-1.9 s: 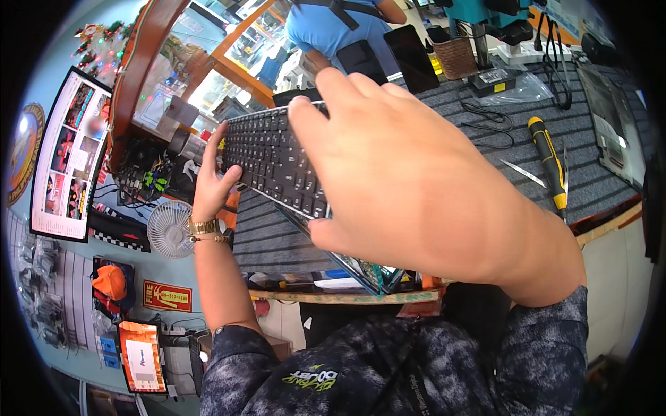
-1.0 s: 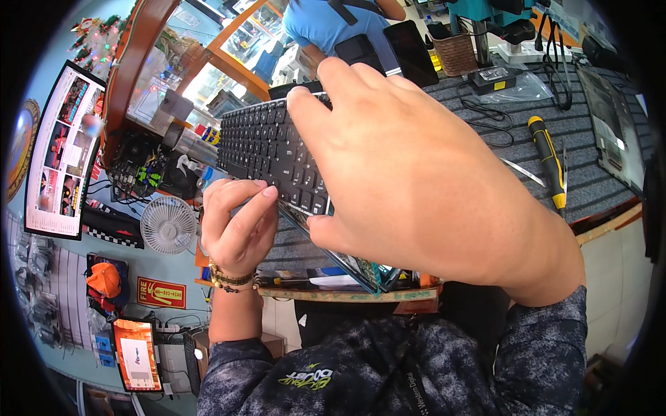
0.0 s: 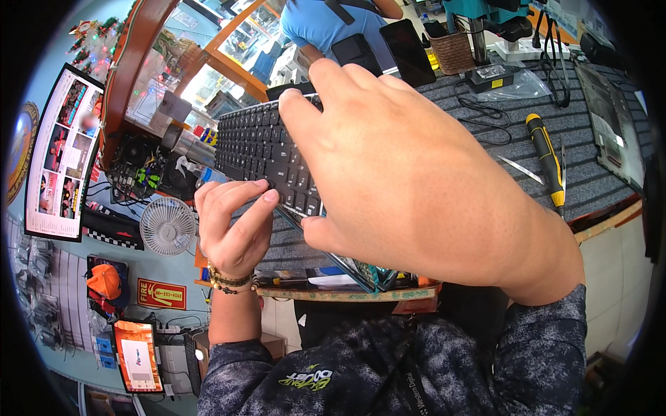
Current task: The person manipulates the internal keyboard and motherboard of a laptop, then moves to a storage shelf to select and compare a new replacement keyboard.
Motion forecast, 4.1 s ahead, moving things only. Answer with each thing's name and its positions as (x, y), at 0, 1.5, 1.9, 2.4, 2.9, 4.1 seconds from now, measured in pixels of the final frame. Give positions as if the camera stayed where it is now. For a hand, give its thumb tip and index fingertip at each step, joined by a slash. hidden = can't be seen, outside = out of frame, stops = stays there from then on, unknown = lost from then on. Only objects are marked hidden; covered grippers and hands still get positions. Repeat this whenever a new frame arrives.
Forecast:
black laptop keyboard: (261, 151) (266, 154) (253, 150) (251, 155) (253, 155) (236, 157)
left hand: (266, 202)/(275, 193) (268, 200)/(274, 194) (283, 203)/(283, 196) (251, 200)/(217, 120) (263, 198)/(240, 103) (260, 186)/(250, 105)
right hand: (334, 193)/(321, 121) (336, 200)/(324, 136) (337, 200)/(311, 113) (336, 206)/(297, 105) (330, 222)/(276, 109) (311, 204)/(306, 193)

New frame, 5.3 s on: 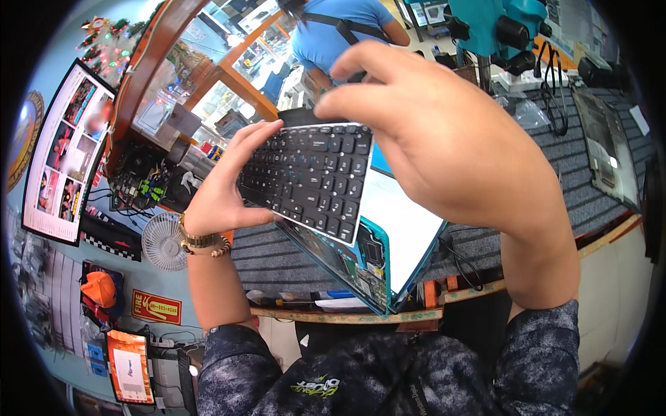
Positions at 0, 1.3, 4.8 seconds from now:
right hand: (385, 125)/(345, 114) (400, 138)/(371, 140) (352, 202)/(341, 208)

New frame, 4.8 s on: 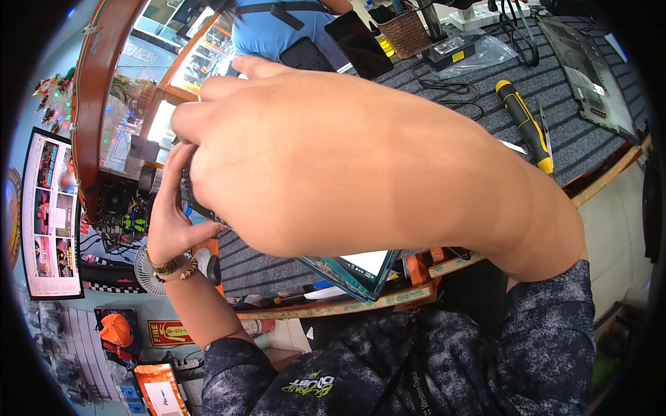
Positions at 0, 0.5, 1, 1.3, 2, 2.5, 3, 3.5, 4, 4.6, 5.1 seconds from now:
right hand: (255, 203)/(247, 212) (255, 193)/(264, 194) (259, 166)/(265, 159) (256, 164)/(256, 158) (264, 177)/(269, 170) (268, 149)/(271, 142) (261, 153)/(256, 144) (260, 152)/(240, 139) (264, 119)/(243, 109) (269, 140)/(255, 129) (263, 167)/(238, 142)

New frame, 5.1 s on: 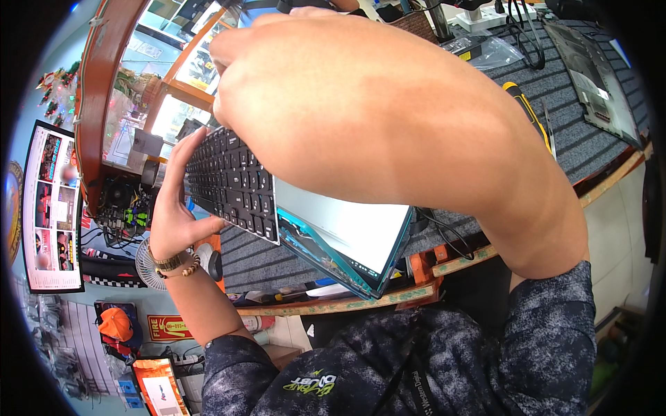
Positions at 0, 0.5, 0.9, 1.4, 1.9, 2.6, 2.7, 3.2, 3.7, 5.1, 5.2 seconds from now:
black laptop keyboard: (219, 179) (210, 191) (211, 185) (195, 190) (219, 175) (224, 175) (225, 174) (222, 179) (224, 177) (217, 176) (216, 176)
left hand: (222, 221)/(202, 139) (224, 221)/(204, 145) (224, 217)/(204, 141) (192, 212)/(181, 172) (196, 203)/(189, 173) (194, 203)/(190, 171) (195, 201)/(190, 169) (194, 197)/(186, 168) (193, 198)/(186, 154) (190, 197)/(191, 144) (189, 198)/(190, 144)
right hand: (272, 160)/(246, 135) (286, 232)/(245, 188) (268, 220)/(215, 163) (270, 229)/(198, 141) (290, 209)/(217, 143) (308, 216)/(235, 135) (306, 213)/(247, 135) (291, 221)/(262, 156) (300, 233)/(243, 140) (287, 215)/(278, 168) (282, 209)/(286, 183)

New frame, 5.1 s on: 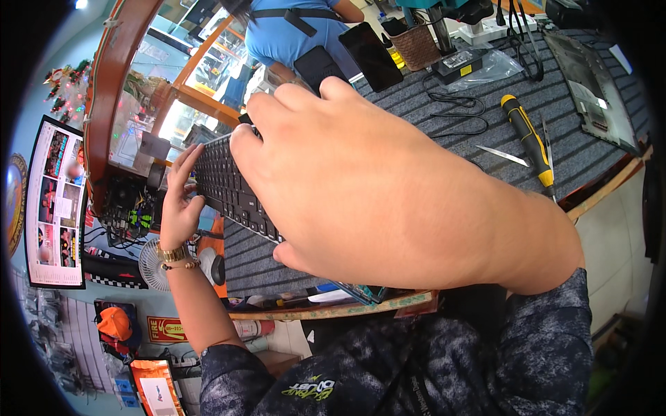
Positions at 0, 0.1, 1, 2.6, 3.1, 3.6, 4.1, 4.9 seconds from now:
left hand: (197, 201)/(200, 150) (197, 202)/(199, 150) (193, 179)/(189, 152) (191, 164)/(193, 148) stops
right hand: (295, 221)/(288, 177) (291, 215)/(295, 190) (294, 235)/(254, 179) (288, 255)/(278, 203) (286, 257)/(275, 201) (288, 243)/(273, 194) (294, 232)/(296, 203) (290, 225)/(283, 188)

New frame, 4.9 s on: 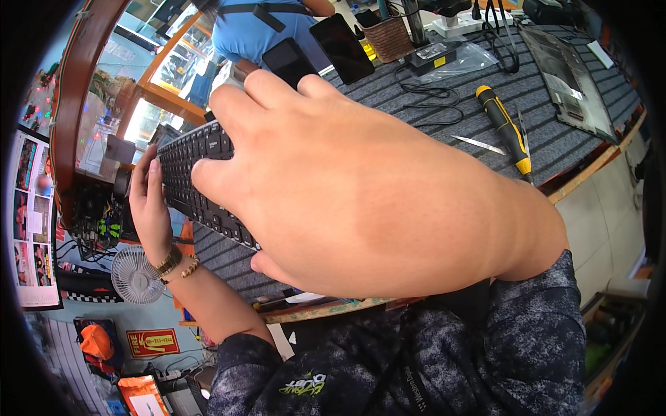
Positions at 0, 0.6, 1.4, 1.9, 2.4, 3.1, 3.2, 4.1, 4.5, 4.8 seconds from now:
black laptop keyboard: (191, 175) (195, 181) (205, 180) (206, 180) (204, 184) (185, 190) (172, 202) (175, 184) stops
left hand: (155, 164)/(155, 148) (154, 164)/(156, 148) (164, 159)/(161, 146) (165, 157)/(161, 145) (160, 160)/(158, 147) (135, 172)/(137, 158) (123, 180)/(126, 164) (181, 209)/(197, 197) (181, 210)/(198, 204) (184, 207)/(201, 209)
right hand: (268, 225)/(258, 186) (270, 243)/(232, 189) (284, 236)/(187, 173) (280, 231)/(181, 165) (278, 228)/(180, 155) (279, 229)/(186, 151) (279, 230)/(186, 152) (259, 251)/(202, 151) stops

